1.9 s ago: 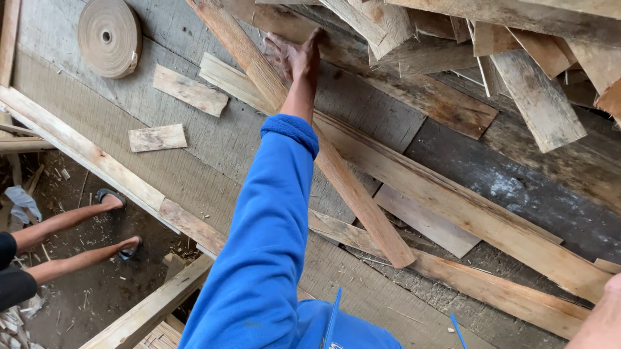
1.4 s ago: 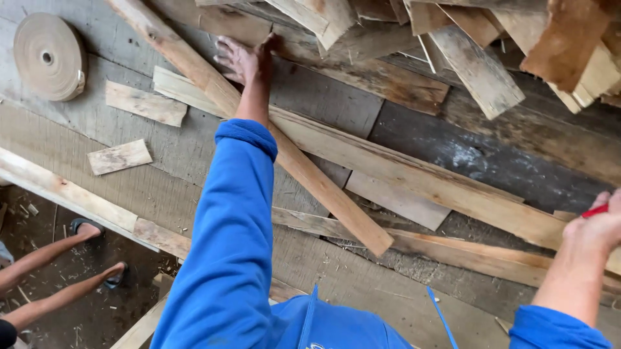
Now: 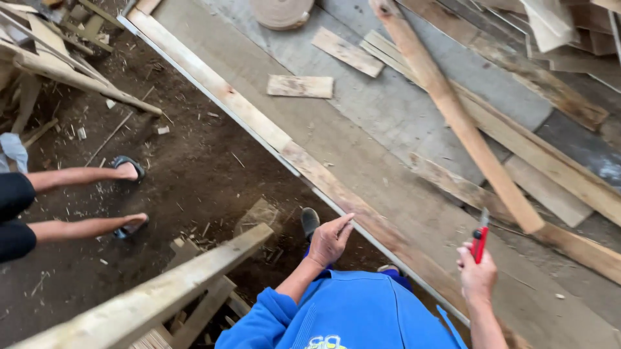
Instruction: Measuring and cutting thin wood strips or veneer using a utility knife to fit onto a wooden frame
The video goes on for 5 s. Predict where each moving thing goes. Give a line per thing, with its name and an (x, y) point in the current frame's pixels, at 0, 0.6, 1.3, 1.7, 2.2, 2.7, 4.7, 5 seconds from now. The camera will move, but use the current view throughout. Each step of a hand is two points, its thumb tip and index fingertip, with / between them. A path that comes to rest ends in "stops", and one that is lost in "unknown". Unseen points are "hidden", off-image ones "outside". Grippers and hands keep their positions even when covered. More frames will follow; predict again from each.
red utility knife: (480, 239) (385, 179) (277, 103) (251, 65) (237, 4) outside outside outside
light tan veneer strip: (147, 6) (147, 6) (147, 6) (147, 6) (147, 6) (147, 6) (147, 6) outside
left hand: (351, 226)/(353, 214) (254, 147)/(255, 138) (154, 42)/(144, 24) outside outside outside unknown
right hand: (461, 247)/(467, 243) (369, 186)/(372, 185) (259, 115)/(264, 114) (236, 76)/(241, 75) (225, 13)/(229, 11) outside outside outside

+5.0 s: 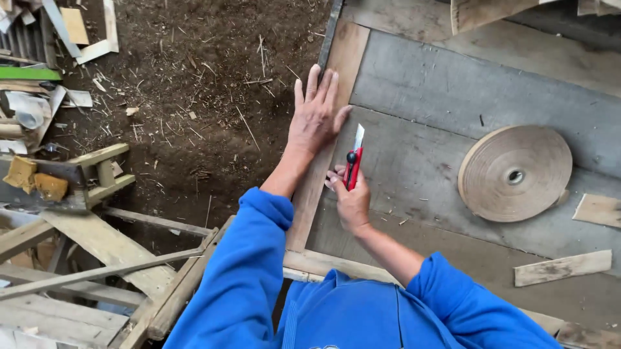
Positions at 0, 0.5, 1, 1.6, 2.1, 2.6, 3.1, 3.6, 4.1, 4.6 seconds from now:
red utility knife: (354, 162) (347, 162) (421, 167) (537, 114) (459, 143) (447, 113) (435, 98) (432, 99) stops
light tan veneer strip: (328, 141) (322, 156) (333, 168) (407, 148) (273, 95) (283, 113) stops
left hand: (354, 111)/(337, 76) (356, 117)/(338, 80) (361, 135)/(375, 99) (443, 148)/(470, 121) (361, 142)/(392, 125) (404, 105)/(412, 84) (406, 106)/(410, 78) stops
right hand: (334, 178)/(341, 173) (327, 180)/(334, 175) (404, 176)/(409, 172) (520, 128)/(527, 117) (459, 160)/(472, 134) (446, 132)/(459, 106) (439, 118)/(445, 89) (437, 122)/(441, 92) (432, 124)/(438, 95) (432, 127)/(439, 98)

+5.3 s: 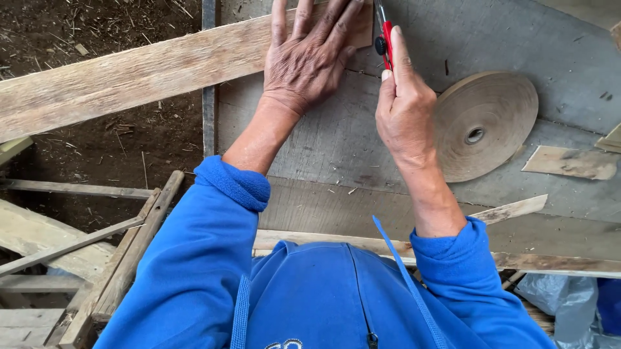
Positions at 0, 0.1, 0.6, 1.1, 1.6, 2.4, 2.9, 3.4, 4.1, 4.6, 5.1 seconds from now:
red utility knife: (385, 41) (387, 41) (385, 43) (383, 42) (382, 50) (389, 36) (387, 39) (385, 40) (385, 51) (380, 59) (386, 71)
left hand: (354, 47)/outside (354, 47)/outside (353, 44)/(358, 0) (352, 46)/(354, 5) (353, 47)/(350, 11) (352, 42)/outside (353, 44)/(357, 1) (355, 45)/(352, 9) (352, 44)/(345, 28) (349, 42)/(342, 36) unknown
right hand: (391, 74)/(400, 33) (391, 74)/(399, 34) (391, 75)/(400, 34) (389, 74)/(399, 34) (386, 84)/(396, 46) (393, 69)/(406, 28) (390, 72)/(402, 29) (390, 75)/(399, 29) (389, 84)/(398, 40) (384, 93)/(392, 53) (388, 104)/(398, 64)

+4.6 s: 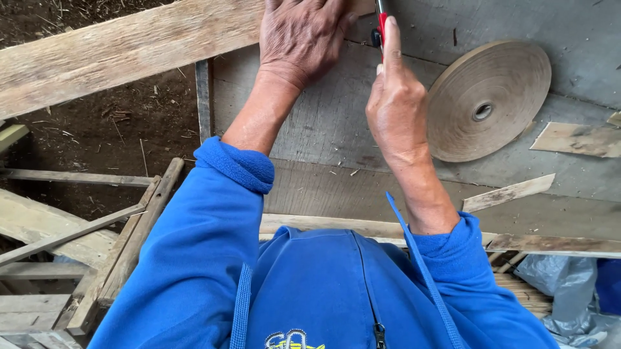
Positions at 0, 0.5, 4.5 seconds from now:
red utility knife: (381, 29) (387, 41) (385, 38)
right hand: (385, 67)/(394, 21) (390, 79)/(400, 33) (386, 78)/(400, 32)

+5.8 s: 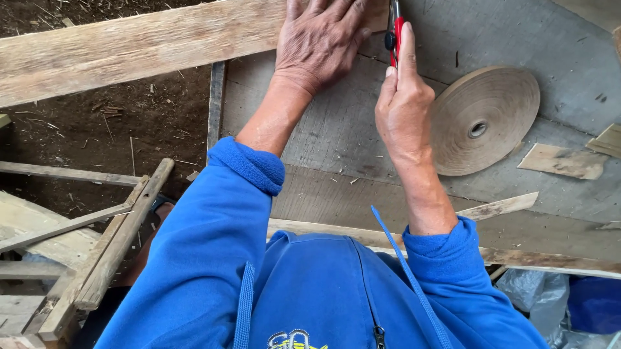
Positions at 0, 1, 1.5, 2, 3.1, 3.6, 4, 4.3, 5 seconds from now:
red utility knife: (396, 36) (392, 64) (426, 101) (425, 88) (401, 161) stops
light tan veneer strip: (189, 37) (188, 36) (187, 35) (202, 102) (264, 125) (249, 131) (244, 167) (244, 173) (240, 183)
right hand: (393, 73)/(411, 29) (386, 94)/(401, 58) (408, 115)/(429, 93) (407, 104)/(418, 90) (265, 150)/(268, 141) (255, 144)/(271, 135) (253, 130)/(271, 135) (259, 137)/(265, 141) (252, 194)/(255, 176)

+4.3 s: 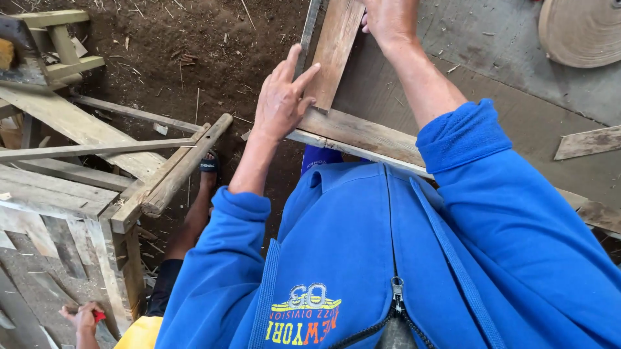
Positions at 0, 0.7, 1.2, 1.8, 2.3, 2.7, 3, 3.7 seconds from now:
light tan veneer strip: (339, 34) (335, 40) (326, 47) (327, 53) (328, 51) outside stops
left hand: (310, 101)/(316, 63) (307, 96)/(316, 48) (302, 94)/(315, 45) (310, 99)/(329, 63) (314, 87)/(328, 57) (324, 60)/(355, 38) (313, 68)/(346, 25) (320, 50)/(359, 0)
right hand: outside/(363, 5) (339, 71)/(351, 35) (336, 81)/(337, 48) (331, 118)/(330, 109) (335, 120)/(329, 112) (357, 107)/(353, 94) (428, 22)/outside outside

